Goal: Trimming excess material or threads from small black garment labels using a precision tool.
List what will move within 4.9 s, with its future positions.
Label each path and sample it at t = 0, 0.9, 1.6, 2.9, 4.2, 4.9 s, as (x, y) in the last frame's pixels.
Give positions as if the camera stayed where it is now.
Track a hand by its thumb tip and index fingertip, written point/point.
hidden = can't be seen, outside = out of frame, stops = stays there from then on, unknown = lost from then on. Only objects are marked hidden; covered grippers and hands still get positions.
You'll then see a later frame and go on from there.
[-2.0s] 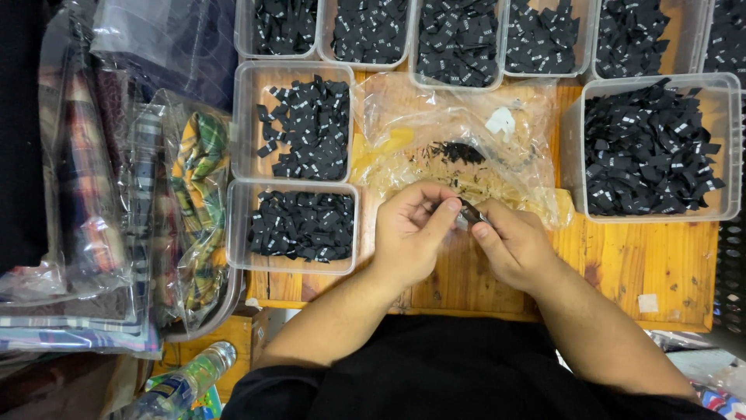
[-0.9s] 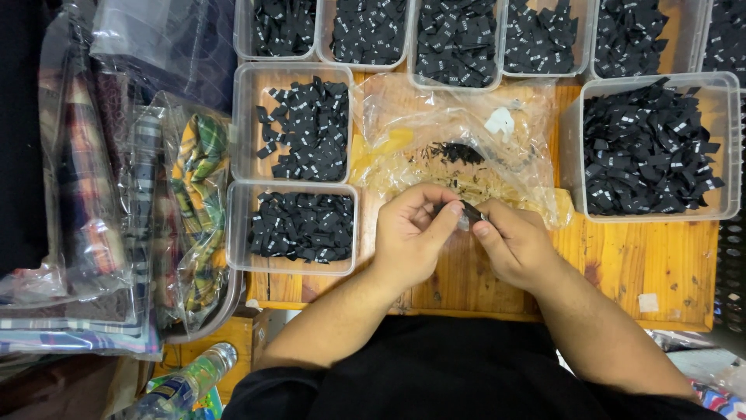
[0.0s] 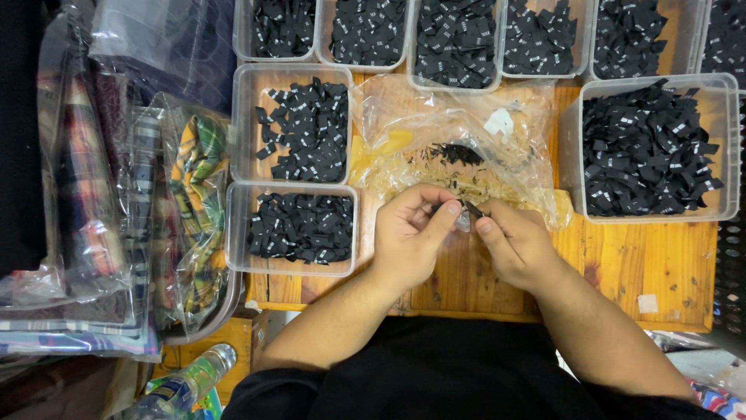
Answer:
small black thread snips: (473, 210) (470, 209) (470, 210) (469, 211) (470, 211) (481, 195)

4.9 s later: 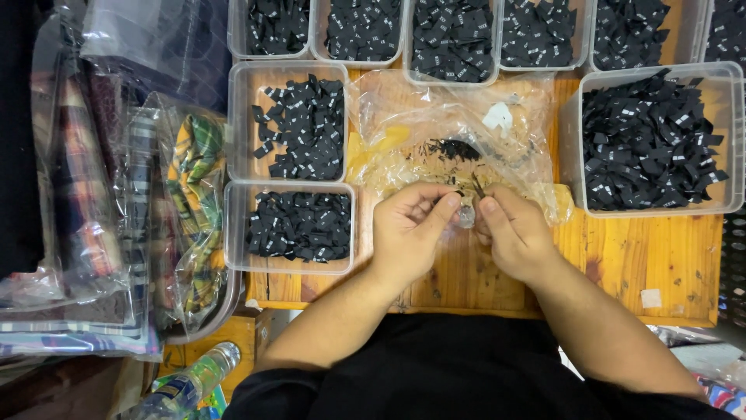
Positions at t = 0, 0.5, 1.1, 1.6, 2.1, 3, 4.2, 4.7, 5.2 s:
small black thread snips: (479, 190) (492, 189) (507, 195) (514, 192) (506, 204) (502, 207) (592, 38) (684, 143) (608, 145)
left hand: (453, 196)/(455, 191) (441, 194)/(453, 183) (463, 217)/(472, 186) (463, 217)/(470, 182) (447, 206)/(460, 173) (462, 200)/(461, 191) (462, 207)/(464, 186) (464, 207)/(455, 167) (460, 204)/(447, 159)
right hand: (489, 198)/(476, 230) (503, 193)/(474, 209) (479, 192)/(480, 190) (491, 188)/(491, 184) (480, 201)/(481, 193) (476, 209)/(474, 203) (598, 52)/(591, 23) (661, 147)/(646, 125) (606, 152)/(605, 133)

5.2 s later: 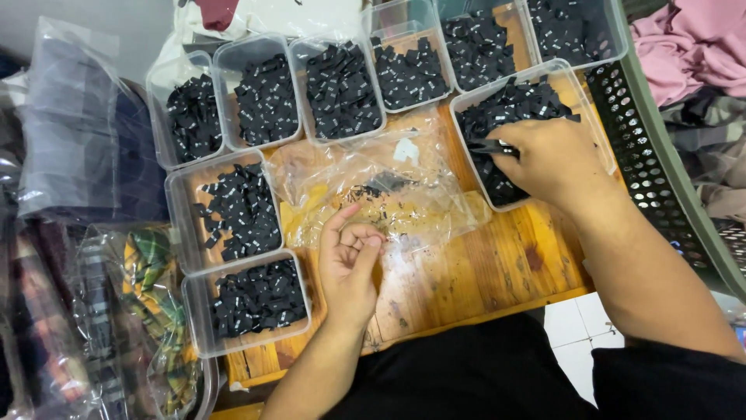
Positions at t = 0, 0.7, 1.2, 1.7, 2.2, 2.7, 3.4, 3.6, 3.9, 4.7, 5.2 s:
small black thread snips: (497, 147) (495, 198) (438, 275) (440, 256) (439, 229) (428, 226) (432, 218) (428, 219) (409, 224) (397, 234) (393, 238)
small black garment label: hidden (453, 191) (399, 235) (392, 230) (386, 232) (388, 234) (388, 232) (381, 233) (372, 231) (370, 236) (364, 241)
left hand: (375, 236)/(354, 202) (396, 243)/(398, 235) (402, 252)/(396, 231) (395, 241)/(389, 221) (388, 241)/(381, 224) (385, 242)/(381, 230) (382, 238)/(381, 229) (379, 236)/(377, 227) (371, 235)/(372, 225) (370, 238)/(369, 232) (368, 239)/(368, 236)
right hand: (497, 153)/(491, 138) (460, 196)/(455, 183) (411, 238)/(398, 244) (412, 237)/(399, 227) (412, 226)/(403, 218) (402, 232)/(399, 226) (401, 226)/(400, 221) (400, 224)/(398, 219) (419, 228)/(399, 241) (406, 241)/(406, 250) (401, 244)/(403, 256)

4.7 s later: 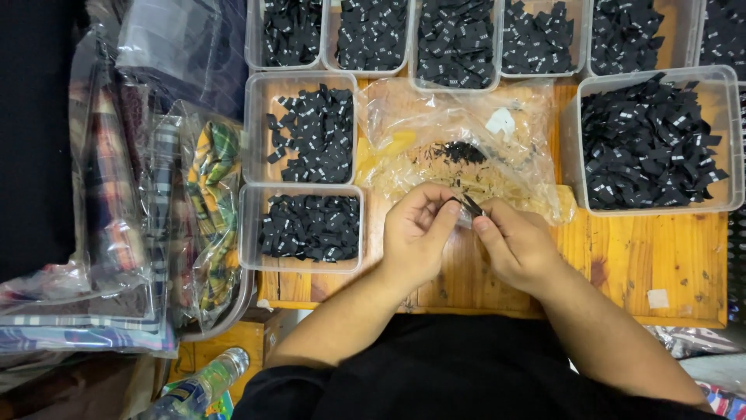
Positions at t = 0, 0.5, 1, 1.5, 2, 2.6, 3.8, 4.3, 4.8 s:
small black thread snips: (472, 208) (468, 211) (469, 210) (475, 204) (486, 194) (507, 205) (509, 202) (472, 199) (473, 203)
small black garment label: (456, 201) (449, 204) (449, 205) (452, 203) (455, 196) (461, 200) (472, 204) (457, 198) (457, 202)
left hand: (455, 203)/(456, 196) (453, 204)/(456, 200) (455, 207)/(458, 205) (455, 203)/(456, 200) (456, 199)/(456, 187) (459, 203)/(450, 199) (467, 204)/(472, 194) (452, 199)/(454, 193) (453, 202)/(453, 198)
right hand: (481, 218)/(474, 226) (477, 219)/(472, 232) (477, 218)/(473, 232) (485, 212)/(477, 228) (494, 204)/(481, 217) (479, 203)/(478, 196) (483, 200)/(480, 199) (484, 204)/(470, 211) (477, 210)/(471, 214)

